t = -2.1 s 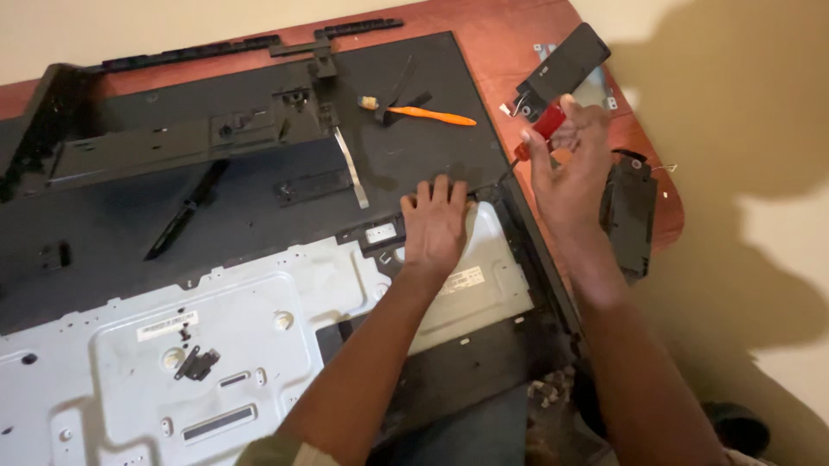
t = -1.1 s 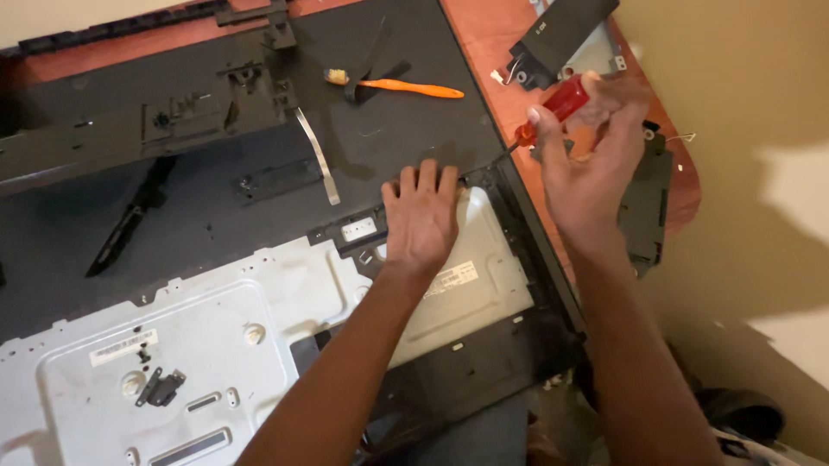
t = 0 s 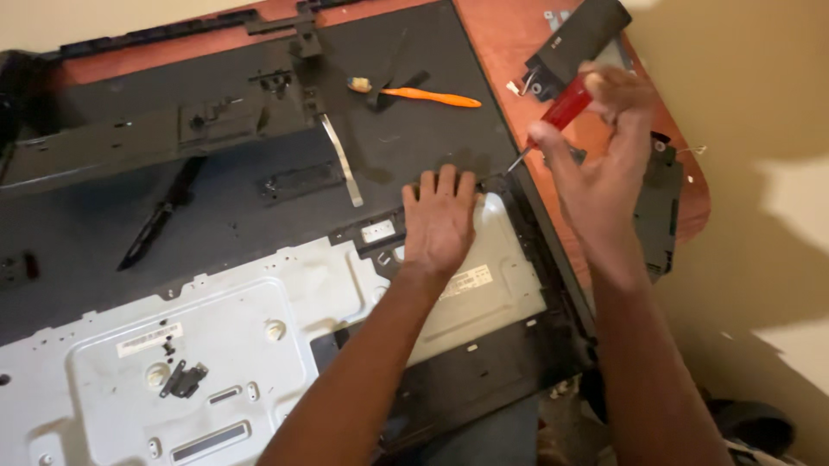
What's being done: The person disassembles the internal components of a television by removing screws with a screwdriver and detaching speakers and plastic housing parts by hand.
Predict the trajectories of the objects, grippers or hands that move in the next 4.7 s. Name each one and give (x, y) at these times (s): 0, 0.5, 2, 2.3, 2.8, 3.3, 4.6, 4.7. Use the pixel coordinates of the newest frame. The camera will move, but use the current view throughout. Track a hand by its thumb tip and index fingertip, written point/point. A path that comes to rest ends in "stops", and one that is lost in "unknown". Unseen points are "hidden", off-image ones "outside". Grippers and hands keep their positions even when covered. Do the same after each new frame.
red-handled screwdriver: (552, 123) (546, 132) (600, 296) (637, 296) (646, 299) (655, 300) (676, 344) (675, 343)
left hand: (476, 198)/(469, 179) (476, 198)/(471, 183) (185, 284)/(184, 278) (183, 282)/(176, 281) (449, 310)/(451, 287) (480, 330)/(480, 319) (493, 333)/(490, 324) (493, 332)/(490, 323)
right hand: (534, 128)/(593, 89) (546, 118)/(588, 94) (657, 297)/(650, 291) (705, 301)/(705, 297) (698, 308)/(736, 302) (712, 311)/(745, 296) (745, 360)/(820, 335) (741, 358)/(815, 336)

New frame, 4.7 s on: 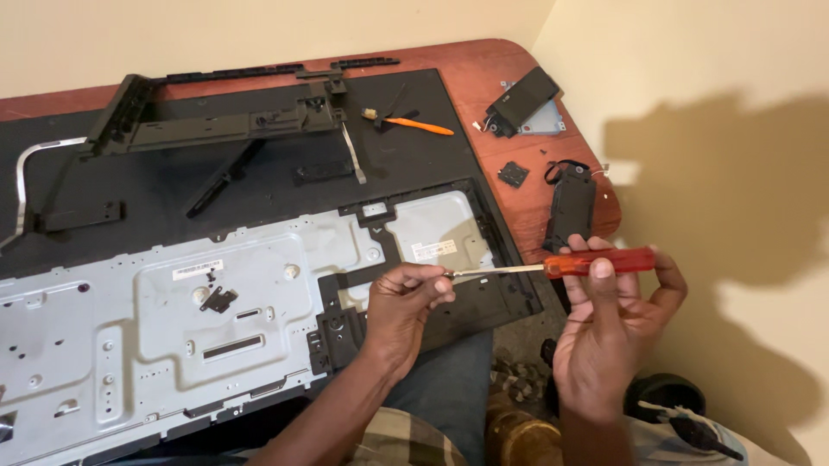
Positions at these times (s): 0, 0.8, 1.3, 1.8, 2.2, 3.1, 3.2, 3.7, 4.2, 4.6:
red-handled screwdriver: (565, 265) (544, 276) (582, 237) (523, 192) (522, 191) (519, 179) (518, 178) (513, 186) stops
small black screw: (451, 274) (450, 291) (494, 247) (478, 214) (477, 212) (479, 210) (477, 214) hidden hidden hidden
left hand: (442, 281)/(440, 273) (439, 297)/(440, 289) (419, 342)/(400, 282) (419, 346)/(398, 286) (419, 348)/(399, 286) (403, 323)/(387, 300) (396, 319)/(385, 304) (310, 287)/(316, 295) (237, 339)/(228, 334) (344, 377)/(311, 312)
right hand: (601, 263)/(651, 250) (573, 268)/(604, 262) (592, 232)/(648, 222) (527, 192)/(562, 159) (523, 194)/(559, 164) (523, 163)/(556, 153) (526, 167)/(558, 157) (517, 166)/(544, 166) (522, 172)/(550, 162) (529, 178)/(549, 169)

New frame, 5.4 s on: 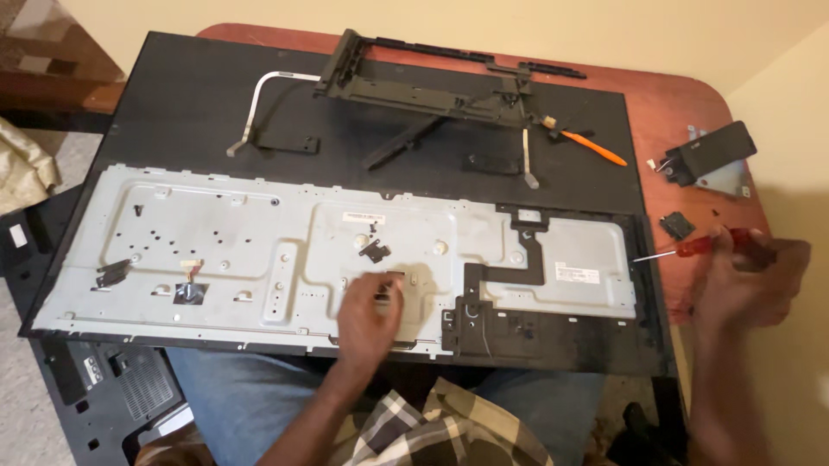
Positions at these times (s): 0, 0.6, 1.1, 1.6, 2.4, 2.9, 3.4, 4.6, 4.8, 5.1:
red-handled screwdriver: (693, 247) (689, 242) (703, 243) (643, 310) (591, 308) (574, 306) (519, 326) (496, 308) (489, 308) (484, 306)
small black screw: hidden hidden hidden hidden (468, 297) (469, 312) (457, 326) hidden hidden hidden
left hand: (399, 284)/(398, 276) (363, 239)/(359, 233) (338, 249)/(340, 248) (434, 299)/(445, 298) (455, 300)/(465, 297) (457, 319)/(462, 304) (388, 297)/(392, 288) (457, 324)/(457, 311) (454, 327)/(453, 312) (451, 327)/(451, 313)
right hand: (715, 250)/(748, 254) (711, 235)/(743, 240) (709, 246)/(759, 242) (667, 310)/(748, 322) (621, 319)/(689, 317) (604, 311)/(647, 301) (526, 337)/(582, 326) (467, 312)/(501, 297) (485, 320)/(505, 299) (475, 330)/(498, 312)

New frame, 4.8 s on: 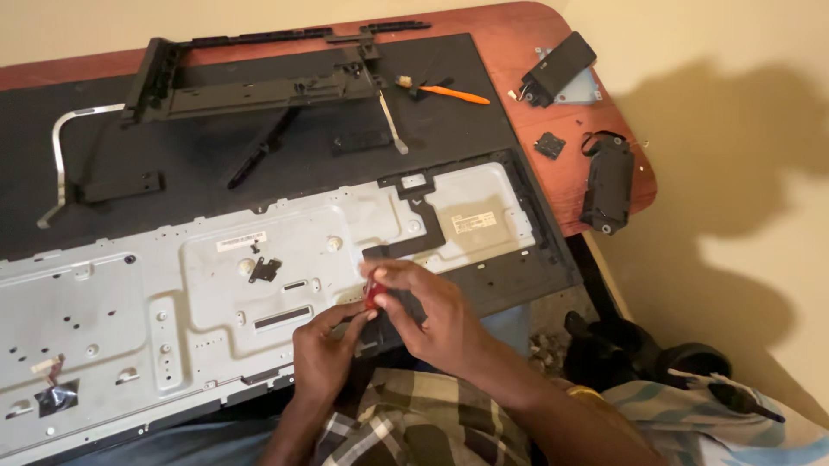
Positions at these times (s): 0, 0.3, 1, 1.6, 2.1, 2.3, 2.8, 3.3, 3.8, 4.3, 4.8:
red-handled screwdriver: (373, 293) (371, 291) (363, 290) (361, 300) (375, 291) (378, 286) (461, 280) (487, 254) (493, 244) (488, 235) (601, 226)
small black screw: hidden hidden hidden hidden hidden hidden hidden (342, 289) (365, 268) (366, 265) (505, 229)
left hand: (369, 317)/(364, 302) (367, 318)/(362, 304) (362, 319)/(358, 304) (364, 320)/(361, 305) (256, 243)/(238, 235) (259, 232)/(251, 244) (264, 240)/(263, 238) (320, 270)/(327, 283) (351, 267)/(355, 262) (354, 272)/(351, 259) (447, 321)/(428, 245)
right hand: (375, 306)/(385, 278) (372, 319)/(385, 293) (363, 317)/(376, 288) (369, 309)/(379, 290) (362, 304)/(380, 284) (370, 304)/(386, 275) (462, 292)/(509, 250) (527, 255)/(577, 220) (536, 243)/(587, 223) (531, 236)/(566, 211) (638, 230)/(657, 223)

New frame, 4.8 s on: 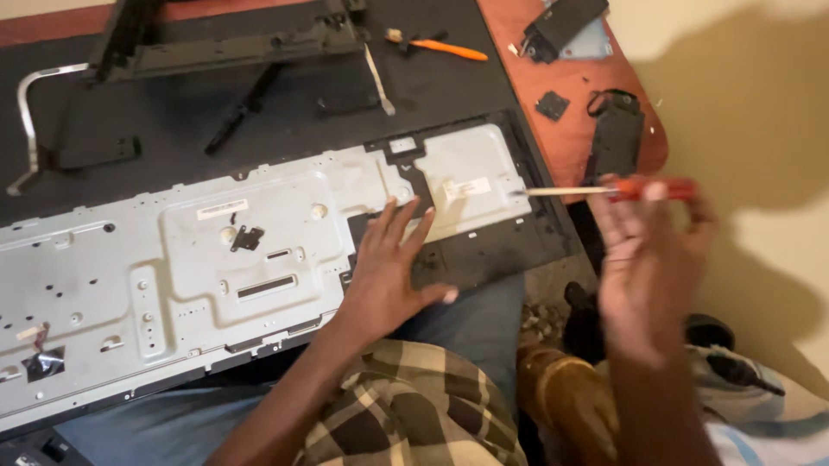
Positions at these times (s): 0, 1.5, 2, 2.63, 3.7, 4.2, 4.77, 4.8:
red-handled screwdriver: (619, 190) (636, 220) (627, 224) (617, 230) (622, 228) (616, 217) (636, 216) (638, 216)
left hand: (448, 289)/(430, 210) (441, 299)/(431, 231) (441, 298)/(430, 231) (345, 245)/(344, 219) (222, 249)/(215, 240) (200, 223)/(196, 214) (237, 218)/(227, 218) (237, 218)/(227, 219)
right hand: (660, 195)/(683, 187) (627, 227)/(689, 203) (630, 221)/(685, 210) (635, 219)/(683, 216) (615, 225)/(647, 213) (615, 221)/(652, 207) (635, 221)/(700, 204) (639, 221)/(706, 206)

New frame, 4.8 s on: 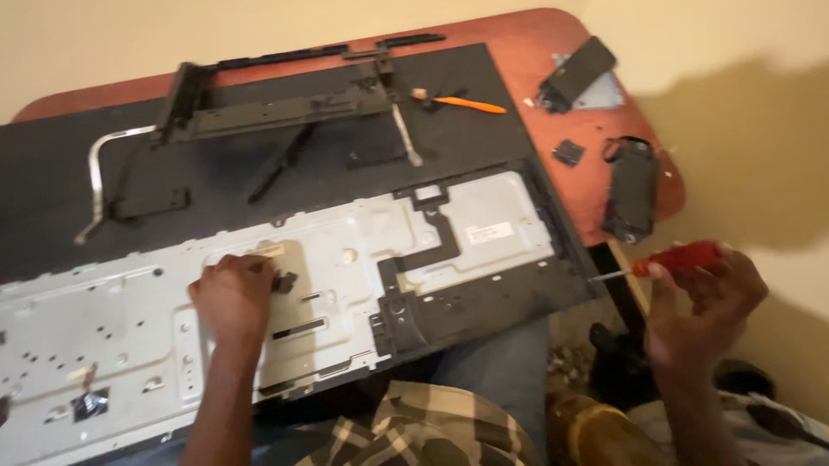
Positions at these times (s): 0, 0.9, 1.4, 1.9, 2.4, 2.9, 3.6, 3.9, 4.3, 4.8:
red-handled screwdriver: (654, 265) (552, 305) (547, 308) (547, 309) (540, 309) (537, 307) (537, 306) (538, 310) (546, 322) (539, 319)
left hand: (267, 268)/(257, 268) (432, 348)/(418, 334) (432, 349)/(421, 334) (432, 348)/(422, 332) (432, 350)/(422, 334) (437, 358)/(424, 343) (431, 354)/(422, 342) (428, 350)/(415, 334) (436, 363)/(423, 344) (430, 362)/(424, 341)
right hand: (655, 270)/(720, 257) (583, 307)/(644, 271) (576, 310)/(635, 273) (576, 312)/(638, 275) (569, 311)/(625, 274) (565, 305)/(614, 265) (567, 300)/(615, 269) (567, 310)/(625, 275) (577, 323)/(642, 290) (571, 318)/(635, 281)

